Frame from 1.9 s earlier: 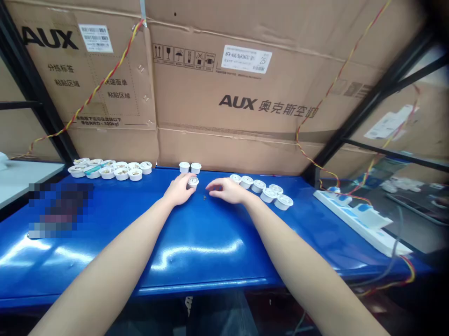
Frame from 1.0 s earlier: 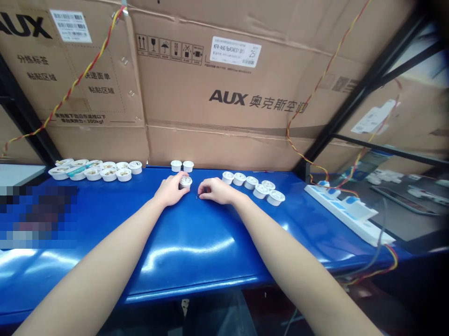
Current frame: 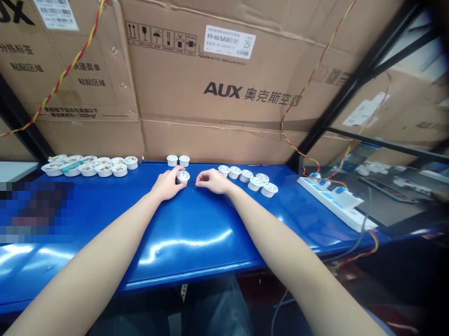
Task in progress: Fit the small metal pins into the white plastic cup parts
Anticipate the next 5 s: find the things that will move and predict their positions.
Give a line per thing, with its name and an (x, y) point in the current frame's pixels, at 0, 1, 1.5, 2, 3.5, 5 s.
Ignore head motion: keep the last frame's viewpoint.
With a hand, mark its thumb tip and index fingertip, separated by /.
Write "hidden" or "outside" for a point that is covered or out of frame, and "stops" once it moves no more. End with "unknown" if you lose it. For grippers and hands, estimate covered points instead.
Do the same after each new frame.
white plastic cup part: (183, 176) (189, 175) (190, 175) (212, 170) (217, 170) (217, 170)
white plastic cup part: (172, 160) (172, 160) (172, 160) (172, 160) (180, 179) (187, 175)
left hand: (186, 184)/(185, 171) (193, 183)/(193, 171) (193, 183)/(192, 169) (178, 172)/(175, 168) (184, 185)/(184, 173) (191, 184)/(188, 169)
right hand: (196, 184)/(197, 185) (191, 177)/(191, 174) (188, 184)/(192, 170) (209, 172)/(212, 167) (198, 187)/(193, 188) (188, 179)/(187, 168)

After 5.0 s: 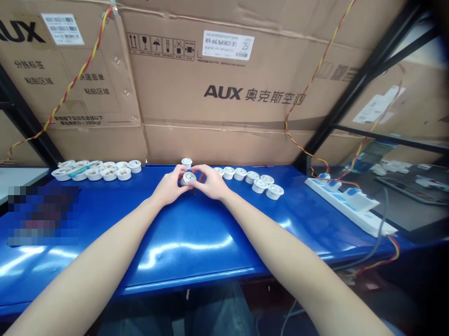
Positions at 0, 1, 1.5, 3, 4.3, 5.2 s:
white plastic cup part: (189, 177) (202, 176) (208, 173) (208, 173) (208, 173) (194, 181)
white plastic cup part: (187, 162) (189, 164) (182, 175) (193, 184) (179, 177) (180, 179)
left hand: (192, 187)/(190, 172) (192, 175)/(193, 161) (184, 178)/(187, 169) (194, 190)/(200, 176) (182, 185)/(184, 170) (185, 184)/(184, 175)
right hand: (190, 182)/(189, 171) (201, 177)/(199, 170) (196, 191)/(196, 189) (192, 183)/(197, 185) (194, 196)/(198, 194) (195, 191)/(195, 176)

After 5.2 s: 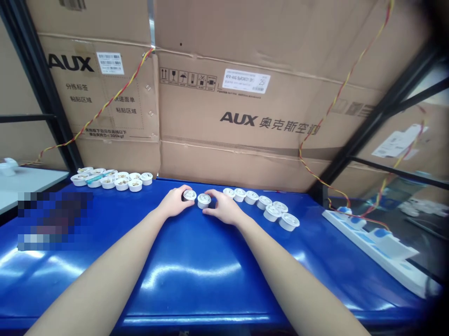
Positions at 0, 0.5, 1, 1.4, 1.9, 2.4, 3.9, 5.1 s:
white plastic cup part: (229, 193) (229, 193) (229, 193) (229, 193) (229, 193) (229, 193) (221, 196) (204, 201)
white plastic cup part: (203, 200) (207, 197) (204, 203) (204, 201) (207, 197) (204, 184) stops
white plastic cup part: (189, 196) (192, 196) (190, 200) (190, 200) (185, 193) (191, 180) stops
white plastic cup part: (239, 194) (239, 194) (239, 194) (239, 194) (239, 194) (239, 194) hidden (212, 194)
left hand: (194, 202)/(193, 192) (194, 205)/(194, 191) (186, 201)/(198, 199) (185, 199)/(197, 198) (187, 199)/(188, 189) (187, 196)/(189, 192) (214, 225)/(224, 216) (204, 205)/(209, 195)
right hand: (203, 211)/(205, 194) (206, 206)/(206, 192) (211, 203)/(199, 200) (212, 202)/(201, 197) (206, 204)/(208, 192) (212, 199)/(209, 195) (222, 199)/(218, 192) (212, 200)/(208, 189)

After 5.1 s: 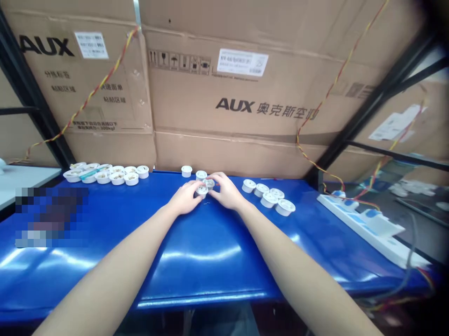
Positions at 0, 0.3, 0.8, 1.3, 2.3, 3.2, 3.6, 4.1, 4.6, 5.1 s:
white plastic cup part: (202, 191) (198, 189) (191, 186) (195, 189) (175, 180) (179, 169) stops
white plastic cup part: (210, 184) (207, 184) (202, 179) (211, 192) (216, 184) (211, 172) stops
white plastic cup part: (248, 186) (248, 186) (248, 186) (248, 186) (248, 186) hidden hidden (204, 184) (193, 186) (194, 186)
white plastic cup part: (261, 189) (261, 189) (261, 189) (261, 189) (261, 189) (261, 189) (243, 188) (219, 185) (206, 187) (211, 187)
left hand: (202, 195)/(206, 185) (201, 196)/(201, 187) (195, 193)/(193, 180) (190, 190)/(201, 184) (177, 184)/(174, 174) (180, 182)/(178, 181) (180, 184)/(181, 183) (194, 193)/(203, 181) (198, 193)/(196, 180) (194, 193)/(198, 180)
right hand: (209, 190)/(206, 180) (204, 191)/(206, 181) (199, 185)/(204, 176) (217, 193)/(206, 187) (215, 187)/(221, 191) (228, 181)/(233, 171) (230, 187)/(242, 176) (215, 191)/(213, 179) (205, 195)/(208, 184) (210, 194)/(207, 180)

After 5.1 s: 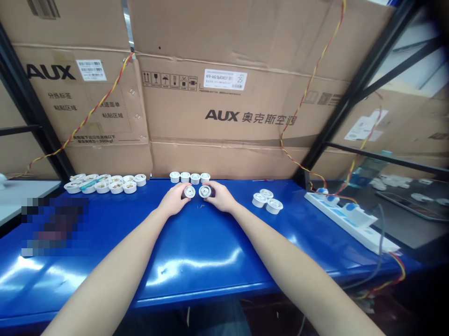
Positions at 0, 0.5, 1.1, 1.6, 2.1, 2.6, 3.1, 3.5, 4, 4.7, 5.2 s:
white plastic cup part: (189, 191) (191, 196) (174, 189) (173, 185) stops
white plastic cup part: (260, 200) (260, 200) (260, 200) (260, 200) (260, 200) hidden hidden hidden (234, 199) (194, 195) (192, 193)
white plastic cup part: (266, 194) (266, 194) (266, 194) (266, 194) (266, 194) (254, 191) (242, 188) (234, 186) (225, 189) (206, 194) (208, 193)
left hand: (190, 197)/(193, 185) (190, 194)/(196, 195) (178, 194)/(171, 184) (179, 191)/(177, 193) (182, 194)/(181, 194) (184, 196)/(184, 196) (184, 197)/(184, 197) (185, 197)/(185, 196) (186, 197)/(185, 197) (190, 200)/(199, 192) (194, 199)/(195, 189)
right hand: (205, 197)/(202, 185) (205, 194)/(196, 194) (207, 193)/(213, 182) (203, 195)/(202, 189) (218, 185)/(220, 181) (236, 189)/(246, 186) (237, 191)/(238, 180) (232, 191)/(233, 180) (226, 193)/(227, 184) (205, 203)/(201, 189) (209, 200)/(204, 187)

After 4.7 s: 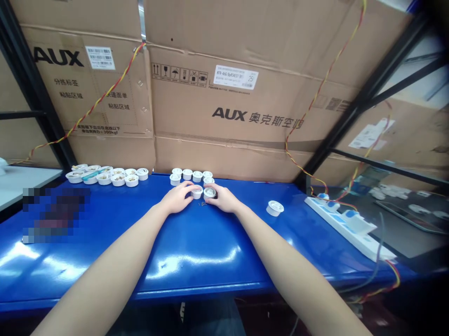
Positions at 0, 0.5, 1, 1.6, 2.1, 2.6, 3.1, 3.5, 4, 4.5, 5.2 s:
white plastic cup part: (197, 192) (195, 190) (195, 190) (185, 187) (186, 181) stops
white plastic cup part: (209, 192) (211, 191) (209, 192) (207, 189) (200, 185) (198, 181) stops
white plastic cup part: (274, 208) (274, 208) (274, 208) (274, 208) (274, 208) (274, 208) (274, 208) (267, 205) (258, 202) (223, 193) (212, 192)
left hand: (192, 197)/(201, 190) (196, 196)/(197, 186) (193, 190)/(201, 189) (187, 192)/(183, 181) (188, 192)/(188, 189) (190, 194)/(190, 190) (180, 187)/(178, 188) (180, 188)/(177, 175) (180, 189)/(176, 177) (179, 187)/(174, 175) (191, 189)/(192, 181)
right hand: (207, 201)/(203, 186) (211, 198)/(206, 185) (215, 193)/(204, 188) (207, 193)/(212, 194) (205, 194)/(197, 190) (207, 191)/(206, 192) (213, 192)/(214, 191) (251, 191)/(261, 190) (242, 194)/(254, 186) (218, 200)/(217, 186) (215, 193)/(205, 190)

